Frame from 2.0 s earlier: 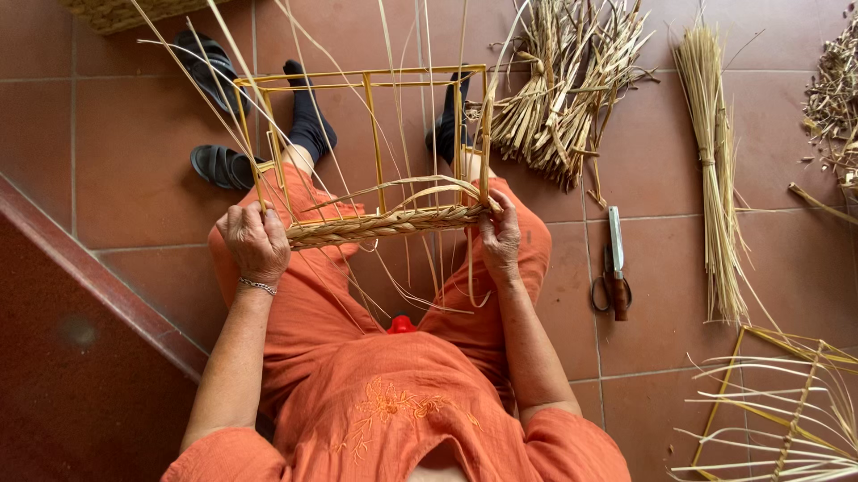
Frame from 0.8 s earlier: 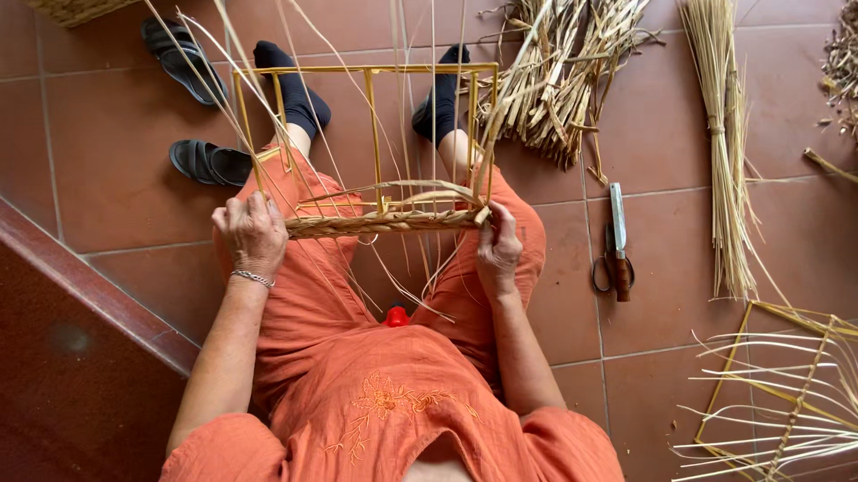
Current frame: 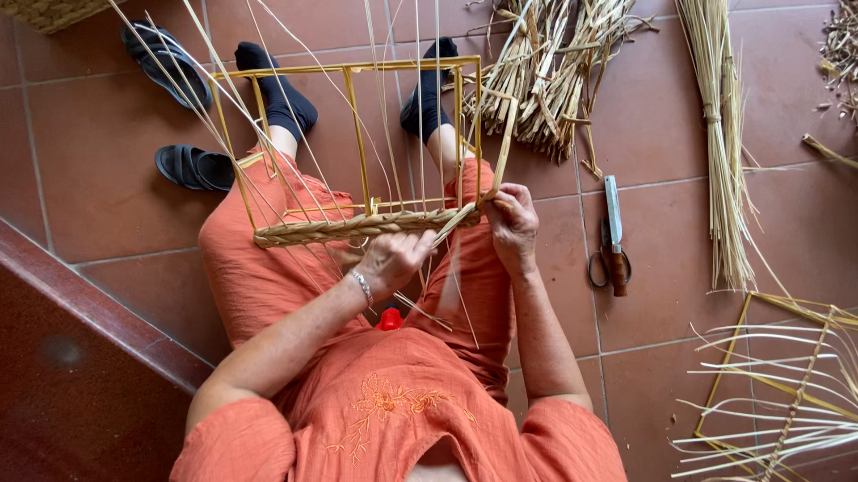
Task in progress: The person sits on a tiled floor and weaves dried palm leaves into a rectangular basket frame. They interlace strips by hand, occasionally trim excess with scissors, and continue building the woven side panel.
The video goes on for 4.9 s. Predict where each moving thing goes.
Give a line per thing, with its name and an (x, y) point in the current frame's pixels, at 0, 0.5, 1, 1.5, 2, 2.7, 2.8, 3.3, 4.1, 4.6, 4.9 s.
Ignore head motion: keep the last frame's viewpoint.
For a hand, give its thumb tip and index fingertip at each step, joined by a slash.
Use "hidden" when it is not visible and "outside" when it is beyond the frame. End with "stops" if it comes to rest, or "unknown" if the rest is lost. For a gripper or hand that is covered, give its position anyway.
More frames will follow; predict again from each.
yellow wire basket frame with woven edge: (359, 161) (356, 161) (355, 160) (359, 161) (359, 160) (358, 161) (359, 162) (368, 169) (364, 159) (340, 170) (317, 185)
left hand: (434, 249)/(427, 236) (445, 193)/(446, 180) (444, 226)/(459, 238) (451, 167)/(443, 156) (439, 160)/(442, 159) (385, 207)/(403, 218) (375, 212)/(393, 221) (294, 245)/(315, 248) (299, 243)/(292, 242) (278, 260)/(270, 255) (260, 281)/(248, 276)
right hand: (484, 204)/(486, 195) (473, 202)/(471, 195) (459, 204)/(459, 194) (461, 210)/(462, 204) (469, 212)/(468, 208) (464, 205)/(468, 198) (466, 206)/(470, 200) (474, 198)/(480, 188) (471, 205)/(484, 183) (534, 141)/(540, 137) (491, 97)/(542, 62)

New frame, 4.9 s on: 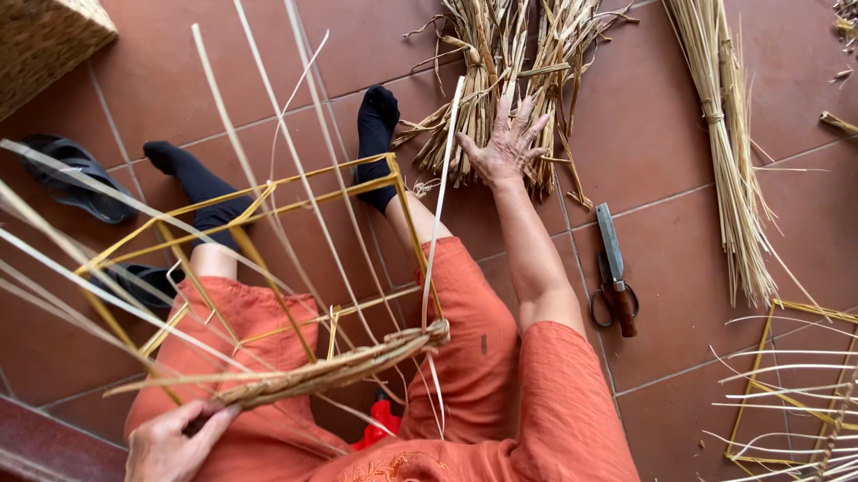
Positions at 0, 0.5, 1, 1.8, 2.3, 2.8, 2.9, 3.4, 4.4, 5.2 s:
yellow wire basket frame with woven edge: (275, 284) (279, 282) (280, 269) (290, 271) (291, 318) (305, 295) (301, 295) (296, 312) stops
tied bundle of wide dried palm leaves: (509, 87) (550, 118) (549, 195) stops
dried palm leaf strip: hidden hidden hidden (536, 256) (431, 354) outside outside (318, 357) hidden hidden
left hand: (232, 409)/(218, 404) (233, 408)/(221, 401) (231, 387)/(218, 384) (248, 386)/(231, 377) (410, 437)/(416, 430) outside (145, 473)/outside (438, 317)/(429, 312) (348, 338)/(351, 327) (379, 353)/(402, 348)
right hand: (453, 137)/(504, 88) (511, 184)/(543, 159) (544, 235)/(548, 233) (549, 287)/(542, 292) (447, 437)/(446, 451) (444, 295)/(445, 277) (436, 297)/(438, 283) (446, 329)/(446, 330) (424, 322)/(417, 309) (414, 303)/(414, 300)

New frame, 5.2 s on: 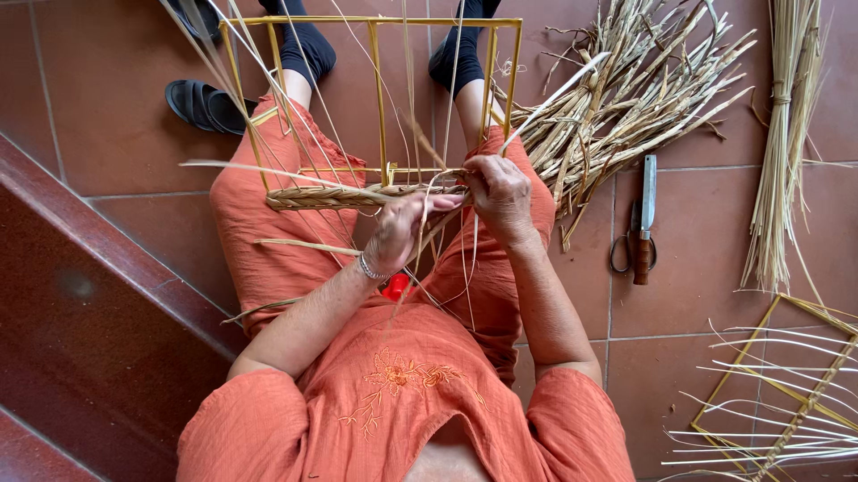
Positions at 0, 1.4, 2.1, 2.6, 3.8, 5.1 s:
yellow wire basket frame with woven edge: (379, 118) (363, 110) (377, 114) (377, 114) (380, 114) (383, 120)
dried palm leaf strip: hidden hidden (614, 157) (220, 242) (323, 208) (272, 234)
left hand: (428, 201)/(450, 202) (331, 179)/(308, 186) (350, 216)/(334, 188) (407, 246)/(400, 236) (449, 216)/(444, 193) (419, 178)/(432, 179)
right hand: (467, 173)/(468, 169) (555, 177)/(569, 178) (550, 218)/(554, 210) (440, 241)/(444, 227) (470, 171)/(477, 155) (460, 175)/(462, 166)

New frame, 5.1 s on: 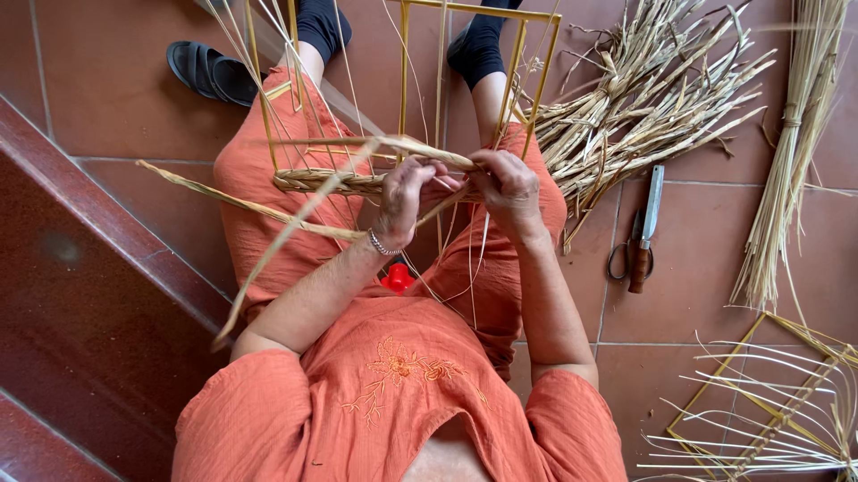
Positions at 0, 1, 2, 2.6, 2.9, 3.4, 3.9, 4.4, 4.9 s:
yellow wire basket frame with woven edge: (402, 107) (407, 103) (405, 109) (410, 105) (406, 100) (385, 95) (382, 105) (404, 104) (403, 107)
left hand: (430, 169)/(443, 171) (390, 193)/(377, 193) (383, 164)/(386, 156) (436, 143)/(434, 142) (415, 203)/(427, 179) (373, 185)/(379, 173) (323, 191)/(320, 186) (321, 191)/(309, 197) (386, 215)/(379, 206)
right hand: (473, 170)/(475, 161) (466, 165)/(473, 168) (455, 179)/(455, 169) (461, 170)/(461, 161) (446, 170)/(449, 163) (428, 173)/(435, 171) (436, 164)/(442, 159) (449, 156)/(457, 156) (441, 162)/(437, 150)

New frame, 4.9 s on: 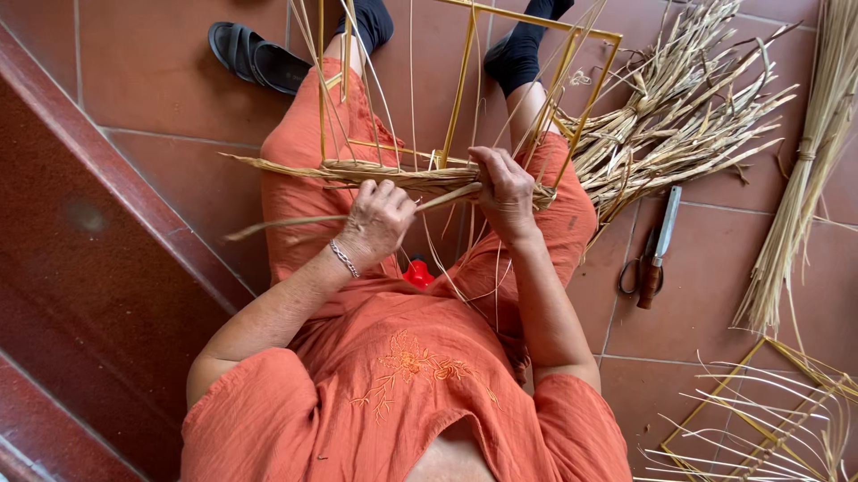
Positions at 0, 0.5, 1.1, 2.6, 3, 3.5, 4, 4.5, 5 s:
left hand: (414, 211)/(408, 202) (458, 166)/(458, 158) (423, 173)/(446, 177) (435, 177)/(442, 166) (445, 138)/(454, 116) (416, 151)/(417, 156) (378, 147)/(385, 160) (337, 125)/(347, 137) (303, 136)/(331, 154)
right hand: (475, 164)/(474, 152) (481, 169)/(483, 164) (467, 164)/(470, 160) (461, 157)/(465, 155) (457, 151)/(460, 147) (479, 162)/(471, 145) (556, 191)/(568, 171) (545, 183)/(552, 168) (484, 184)/(487, 172)

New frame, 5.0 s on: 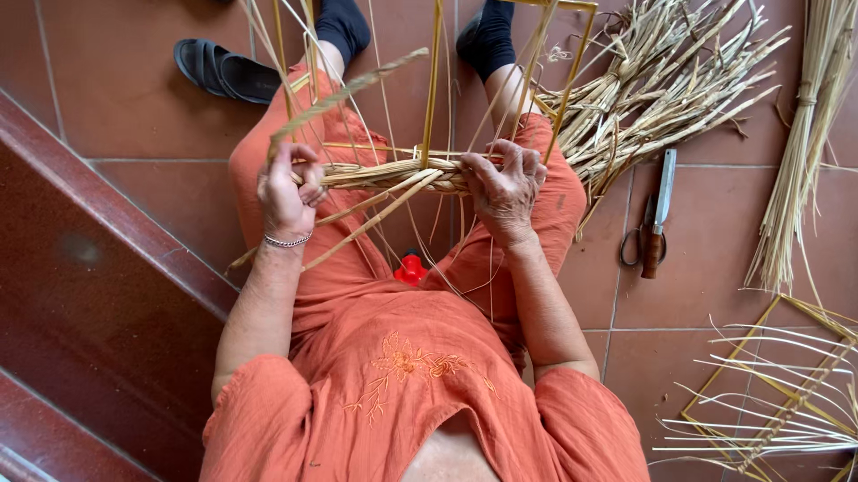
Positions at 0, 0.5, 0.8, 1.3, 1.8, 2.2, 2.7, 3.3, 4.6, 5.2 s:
yellow wire basket frame with woven edge: (429, 96) (378, 85) (356, 86) (341, 90) (412, 104) (397, 108) (391, 111) (395, 108) (393, 98) (409, 93)
black metal scissors: (643, 238) (643, 238) (643, 238) (639, 232) (607, 249) (594, 224) (542, 200) (533, 208) hidden hidden
left hand: (276, 145)/(307, 159) (207, 126)/(218, 132) (178, 122)/(188, 131) (175, 116)/(181, 118) (364, 204)/(360, 198) (502, 188)/(502, 184) (489, 175)/(485, 175) (501, 168)/(500, 164) (501, 111)/(503, 104) (485, 180)/(493, 156)
right hand: (465, 172)/(466, 159) (600, 205)/(606, 199) (605, 246)/(633, 235) (610, 250)/(639, 232) (586, 240)/(602, 232) (572, 241)/(586, 205) (525, 214)/(525, 179) (519, 223)/(521, 186) (574, 95)/(583, 92) (617, 105)/(652, 95)

